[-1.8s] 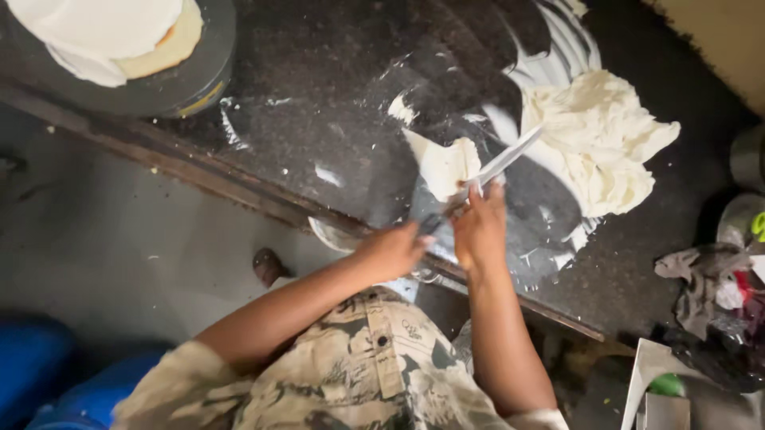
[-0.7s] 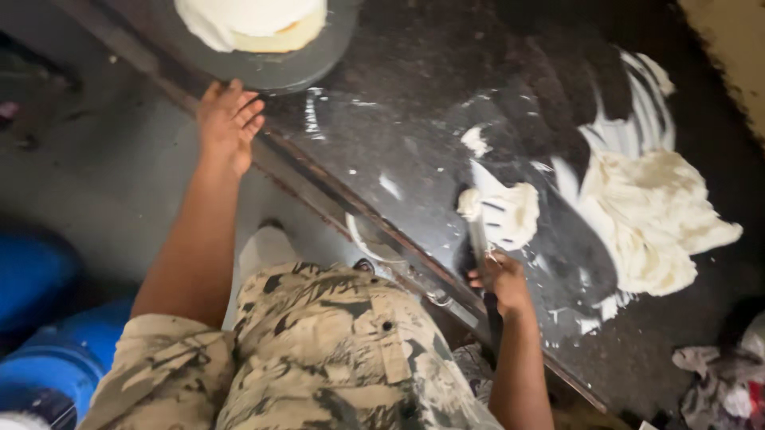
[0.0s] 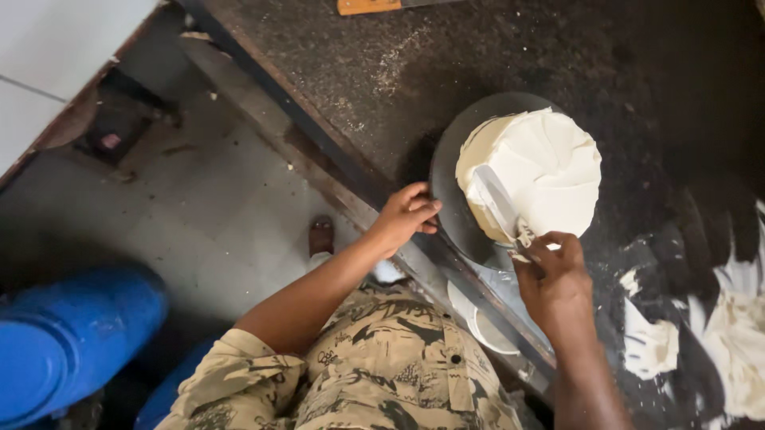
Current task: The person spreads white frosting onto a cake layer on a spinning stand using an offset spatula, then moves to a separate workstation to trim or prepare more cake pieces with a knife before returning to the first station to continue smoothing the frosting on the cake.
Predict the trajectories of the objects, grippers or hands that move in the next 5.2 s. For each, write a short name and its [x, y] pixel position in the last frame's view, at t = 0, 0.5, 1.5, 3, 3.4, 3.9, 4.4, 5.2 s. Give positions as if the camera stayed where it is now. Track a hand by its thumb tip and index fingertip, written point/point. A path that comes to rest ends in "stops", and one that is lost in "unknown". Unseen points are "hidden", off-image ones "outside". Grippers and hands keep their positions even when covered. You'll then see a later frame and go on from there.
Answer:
metal icing spatula with black handle: [512, 225] [506, 165] [471, 174] hidden [653, 413] [637, 374] [609, 294] [540, 168]
left hand: [436, 203]/[436, 190] [441, 205]/[442, 195] [449, 212]/[454, 201] [430, 188]/[428, 174] [417, 193]/[419, 178] [426, 221]/[419, 209] [440, 213]/[428, 193] [451, 219]/[454, 197]
right hand: [519, 262]/[527, 250] [545, 181]/[545, 171] [537, 188]/[525, 176] [730, 378]/[736, 379] [640, 412]/[642, 418] [637, 381]/[640, 380] [610, 320]/[601, 317] [578, 196]/[578, 186]

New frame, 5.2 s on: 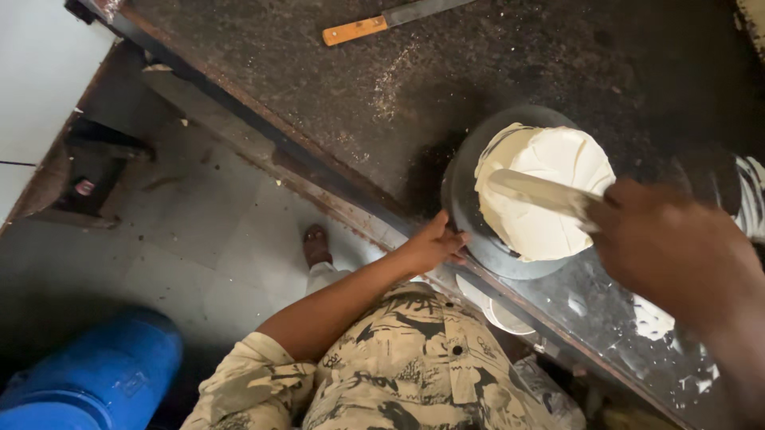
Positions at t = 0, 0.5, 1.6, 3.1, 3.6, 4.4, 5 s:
metal icing spatula with black handle: [562, 199] [502, 183] [510, 165] [500, 215] stops
round white frosted cake: [544, 191] [535, 189] [538, 186] [545, 193] [542, 181] [543, 179] [540, 173]
round gray cake turntable: [530, 192] [524, 192] [527, 188] [531, 194] [529, 183] [529, 181] [525, 176]
left hand: [465, 238]/[462, 212] [467, 225]/[469, 210] [462, 215]/[467, 211] [436, 181]/[451, 179] [422, 172]/[462, 185] [414, 161]/[457, 170] [416, 167]/[455, 174]
right hand: [605, 229]/[602, 215] [569, 195]/[568, 189] [583, 197]/[581, 191] [550, 216]/[550, 217] [544, 217]/[545, 219] [558, 218]/[548, 213] [561, 222]/[550, 220]

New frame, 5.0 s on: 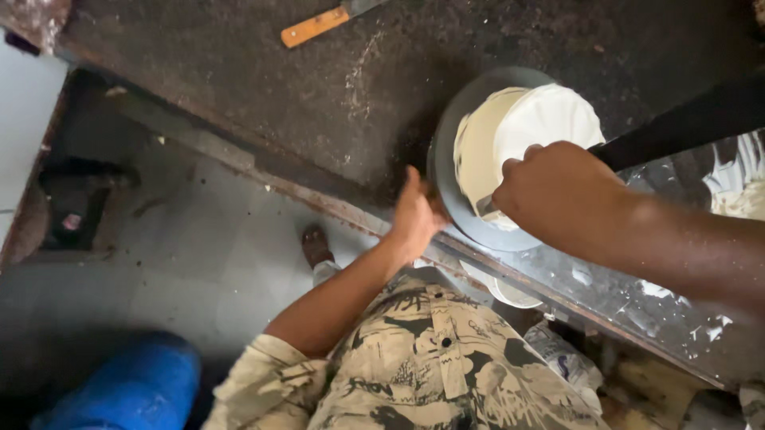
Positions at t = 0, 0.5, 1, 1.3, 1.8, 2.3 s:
metal icing spatula with black handle: [489, 205] [501, 208] [502, 208] [496, 202] [497, 199] [648, 129]
round white frosted cake: [526, 155] [534, 150] [530, 148] [529, 140] [526, 132] [530, 139]
round gray cake turntable: [512, 159] [517, 155] [513, 151] [515, 146] stops
left hand: [398, 162]/[440, 163] [382, 147]/[429, 138] [399, 151]/[438, 155] [396, 156]/[436, 158] [395, 153]/[422, 149] [436, 147]/[438, 144]
right hand: [552, 211]/[540, 209] [559, 205]/[547, 204] [562, 203]/[542, 202] [554, 195]/[537, 194] [538, 195]/[537, 194] [708, 190]/[694, 180]

